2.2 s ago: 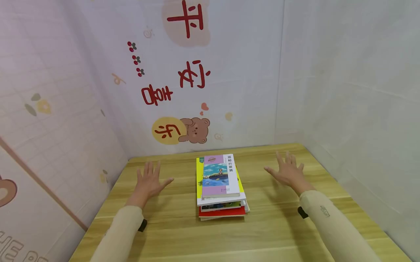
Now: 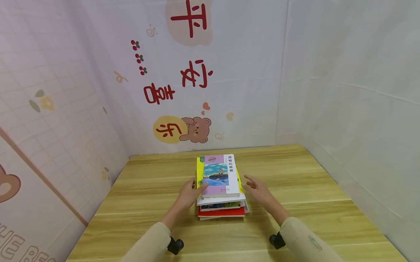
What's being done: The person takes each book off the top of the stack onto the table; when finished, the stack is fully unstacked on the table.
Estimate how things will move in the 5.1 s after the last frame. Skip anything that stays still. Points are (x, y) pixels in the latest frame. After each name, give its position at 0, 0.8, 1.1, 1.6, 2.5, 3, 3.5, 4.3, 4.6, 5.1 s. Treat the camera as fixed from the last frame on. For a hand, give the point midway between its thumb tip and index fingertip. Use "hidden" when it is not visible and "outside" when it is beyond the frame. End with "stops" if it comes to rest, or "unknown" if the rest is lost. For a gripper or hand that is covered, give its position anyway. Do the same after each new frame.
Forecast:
lilac and white book with sea cover: (220, 175) (220, 175) (220, 175) (216, 176) (205, 177) (190, 175) (167, 169) (141, 174) stops
left hand: (201, 182) (206, 185) (204, 185) (198, 187) (183, 189) (169, 187) (148, 181) (122, 176) (133, 176) (163, 177)
right hand: (244, 181) (241, 187) (241, 188) (241, 188) (240, 189) stops

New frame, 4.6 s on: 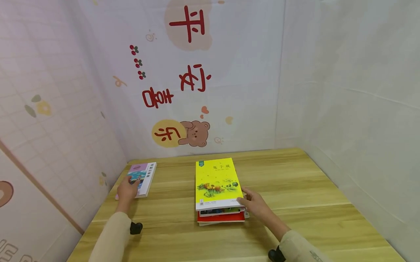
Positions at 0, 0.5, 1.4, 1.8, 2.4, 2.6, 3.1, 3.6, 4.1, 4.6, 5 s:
yellow book: (218, 182) (218, 182) (218, 182) (211, 182) (205, 183) (205, 183) (200, 180) (182, 171) (172, 169) (173, 176) (172, 176)
left hand: (132, 180) (162, 181) (200, 204) (188, 199) (180, 198) (180, 198) (175, 194) (158, 187) (151, 183) (157, 176) (172, 177)
right hand: (238, 195) (239, 195) (242, 196) (244, 197) (240, 204) stops

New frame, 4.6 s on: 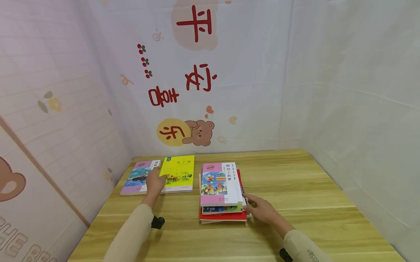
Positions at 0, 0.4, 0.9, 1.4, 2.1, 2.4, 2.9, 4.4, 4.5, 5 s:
pink and white picture book: (219, 183) (219, 183) (219, 183) (219, 183) (219, 183) (219, 183) (213, 183) (163, 194) (157, 198) (128, 218)
left hand: (161, 173) (175, 175) (190, 181) (199, 192) (204, 198) (205, 198) (199, 194) (140, 210) (133, 215) (102, 236)

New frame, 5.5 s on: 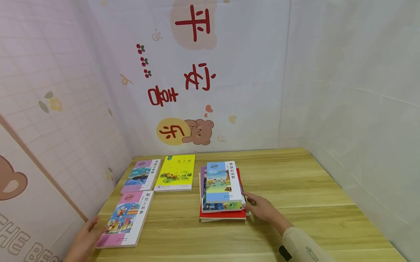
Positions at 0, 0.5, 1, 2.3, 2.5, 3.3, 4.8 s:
blue and white picture book: (223, 181) (223, 181) (223, 181) (221, 182) (219, 183) (216, 185) (177, 197)
left hand: (101, 223) (129, 202) (166, 191) (207, 194) (203, 194) (200, 195) (156, 212)

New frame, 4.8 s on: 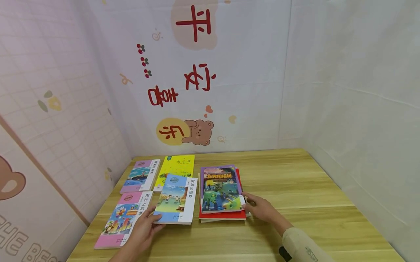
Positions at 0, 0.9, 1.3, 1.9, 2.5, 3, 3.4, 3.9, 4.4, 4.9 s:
blue and white picture book: (176, 199) (168, 213) (168, 215) (166, 212) stops
dark green adventure comic book: (220, 189) (220, 189) (220, 189) (220, 189) (221, 189) (224, 188) (225, 189) (227, 189) (235, 183) (255, 165)
left hand: (155, 212) (148, 226) (159, 212) (186, 192) (199, 198) (205, 197) (206, 198) (205, 201) stops

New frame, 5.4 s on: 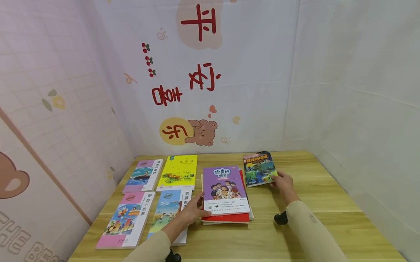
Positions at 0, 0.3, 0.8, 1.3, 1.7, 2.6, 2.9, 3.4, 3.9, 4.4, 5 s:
purple book with cartoon family: (225, 190) (225, 190) (225, 190) (225, 189) (229, 190) (230, 189) (232, 187) (234, 183) (239, 177) (257, 167) (299, 161)
right hand: (276, 175) (273, 169) (253, 178) (247, 194) (247, 197) (249, 199) (252, 194) (256, 189) (261, 185) (279, 177) (319, 171)

